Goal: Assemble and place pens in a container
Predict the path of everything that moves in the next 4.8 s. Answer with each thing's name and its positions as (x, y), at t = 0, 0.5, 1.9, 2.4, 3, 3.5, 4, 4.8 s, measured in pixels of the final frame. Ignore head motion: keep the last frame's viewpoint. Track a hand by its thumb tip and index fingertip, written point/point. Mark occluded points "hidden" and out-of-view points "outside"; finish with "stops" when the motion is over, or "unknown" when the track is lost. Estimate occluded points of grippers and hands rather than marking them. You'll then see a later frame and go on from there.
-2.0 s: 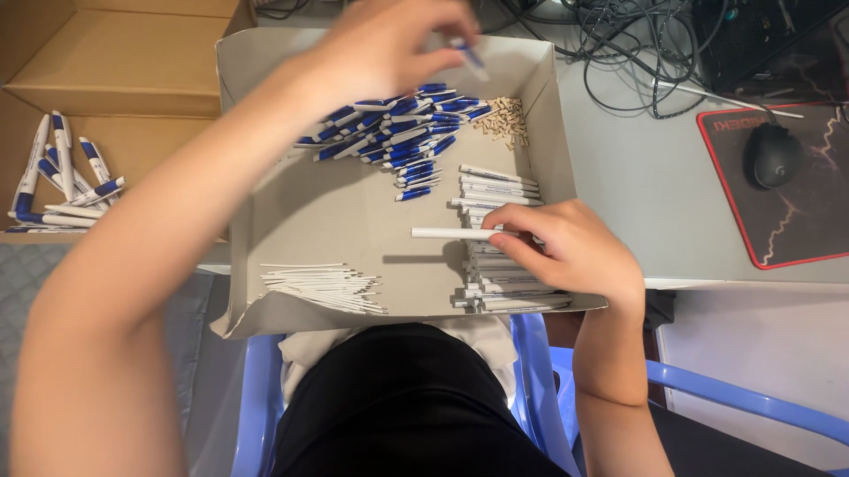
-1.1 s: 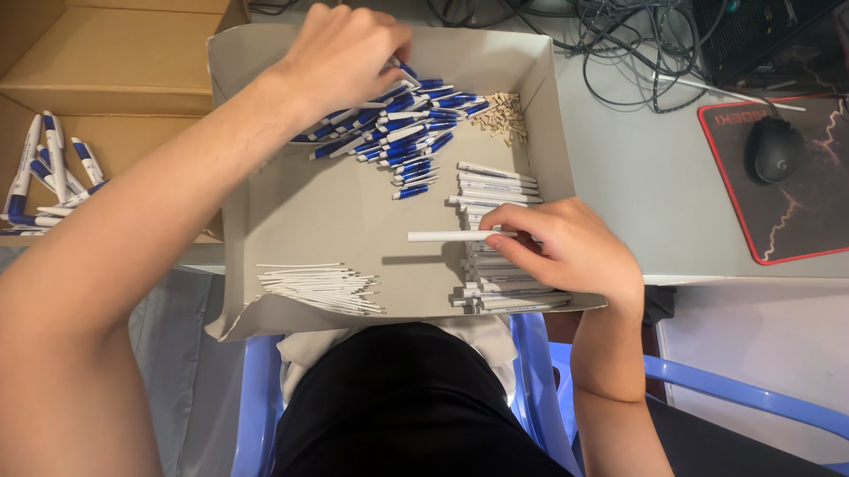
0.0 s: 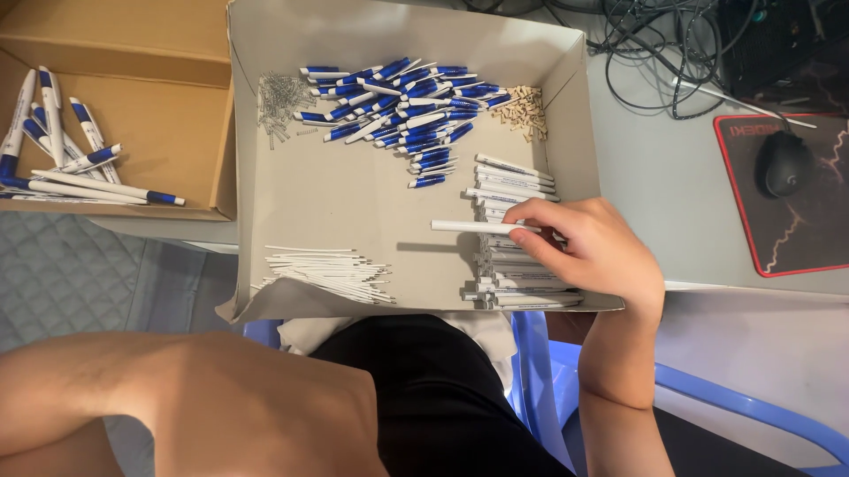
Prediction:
white pen barrel: (487, 228) (483, 226) (515, 216) (531, 215) (534, 215) (492, 212) (517, 211) hidden
thin white ink refill: hidden hidden (433, 223) (392, 233) (323, 248) hidden hidden hidden
left hand: (328, 471)/(337, 463) (422, 288)/(440, 281) (395, 218)/(380, 234) (344, 222)/(312, 236) (283, 236)/(278, 238) (424, 242)/(429, 225) (355, 173)/(360, 180) (245, 41)/(265, 35)
right hand: (524, 228)/(506, 227) (514, 230)/(511, 227) (520, 223)/(509, 214) (535, 222)/(525, 215) (537, 215)/(511, 211) (501, 211)/(479, 202) (521, 212)/(514, 209) (539, 266)/(537, 258)

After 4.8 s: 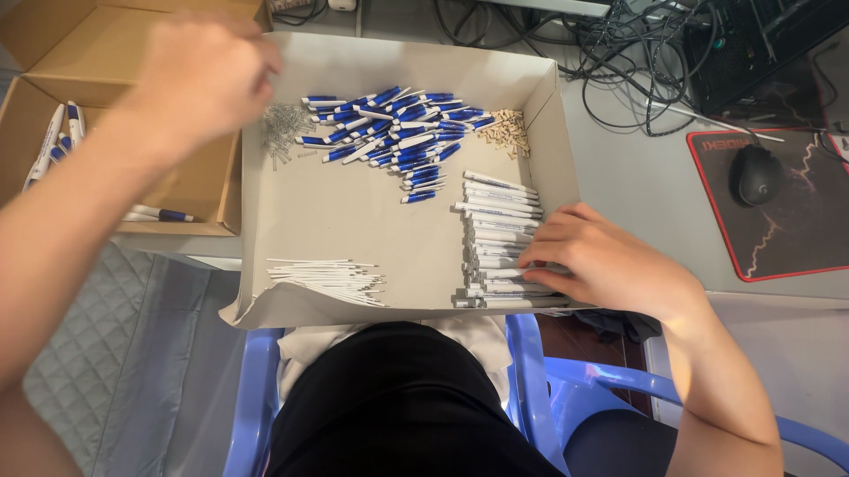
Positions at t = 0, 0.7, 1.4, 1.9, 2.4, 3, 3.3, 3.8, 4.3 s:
white pen with printed barrel: (114, 186) (117, 188) (179, 110) (296, 123) (417, 179) (443, 211) stops
left hand: (254, 79)/(272, 74) (117, 176)/(138, 174) (192, 95)/(188, 83) (292, 113)/(285, 110) (374, 185)/(375, 179) (393, 205)/(392, 200) (398, 219)/(403, 197) (395, 217)/(410, 198) (396, 218)/(408, 212)
right hand: (525, 277)/(523, 270) (518, 278)/(520, 270) outside outside (702, 456)/outside (484, 224)/(469, 202) (485, 216)/(474, 214) (496, 198)/(505, 229) (498, 203)/(503, 228)

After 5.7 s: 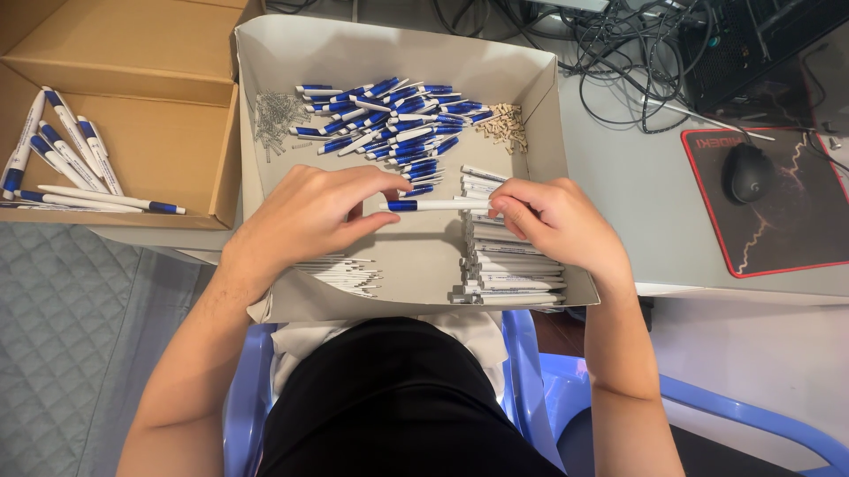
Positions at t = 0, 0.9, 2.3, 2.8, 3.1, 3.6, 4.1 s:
right hand: (500, 197)/(498, 221) (499, 200)/(492, 218) (499, 205)/(489, 209) (496, 209)/(490, 205) (503, 195)/(488, 206) (498, 207)/(492, 208) (494, 210)/(488, 201)

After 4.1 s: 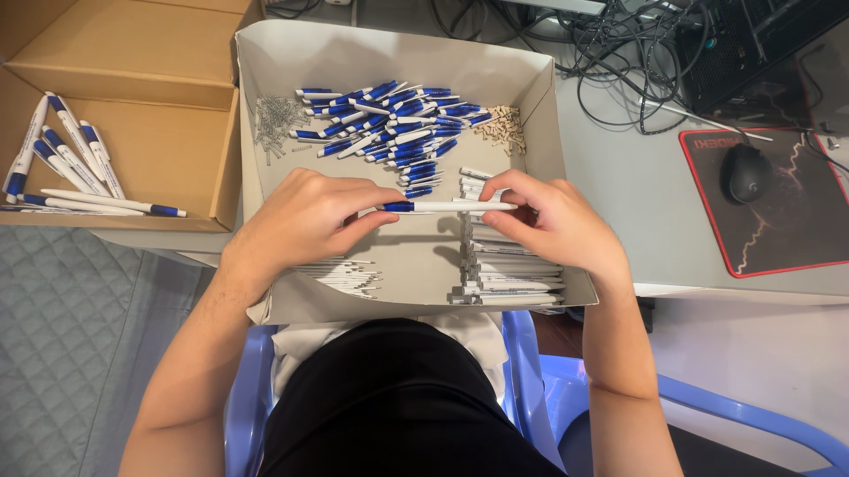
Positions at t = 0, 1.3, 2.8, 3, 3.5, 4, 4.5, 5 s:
right hand: (492, 211)/(486, 202) (492, 205)/(487, 213) (494, 209)/(489, 217) (494, 206)/(495, 227) (492, 205)/(493, 226) (491, 209)/(485, 223) (490, 214)/(479, 217) (495, 213)/(486, 210)

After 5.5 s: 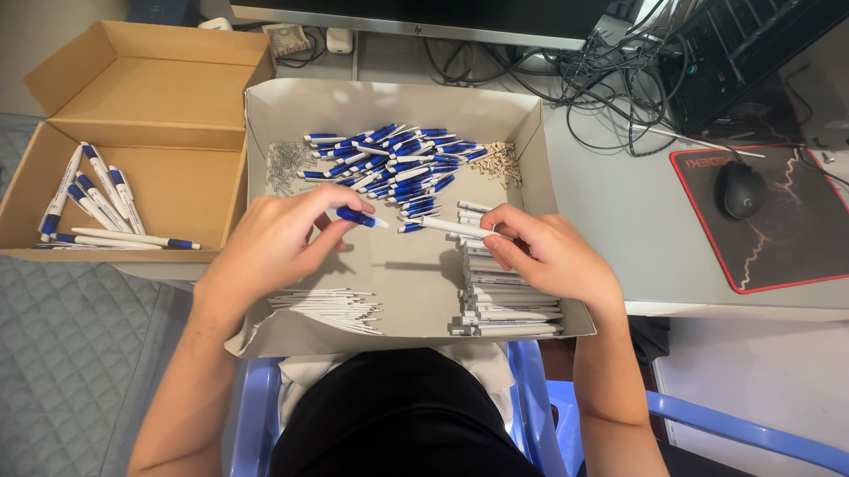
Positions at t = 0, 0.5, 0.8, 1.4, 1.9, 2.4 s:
white pen with printed barrel: (462, 229) (461, 237) (460, 246) (461, 249) (461, 249) (470, 231)
blue and white pen cap: (359, 217) (338, 212) (355, 185) (394, 128) (407, 135) hidden
left hand: (348, 222)/(361, 207) (328, 216)/(332, 203) (358, 195)/(357, 181) (379, 129)/(372, 129) (393, 137)/(385, 132) (404, 224)/(400, 212)
right hand: (496, 239)/(485, 238) (494, 241)/(486, 249) (494, 242)/(488, 256) (493, 248)/(490, 257) (493, 248)/(491, 256) (503, 236)/(495, 242)

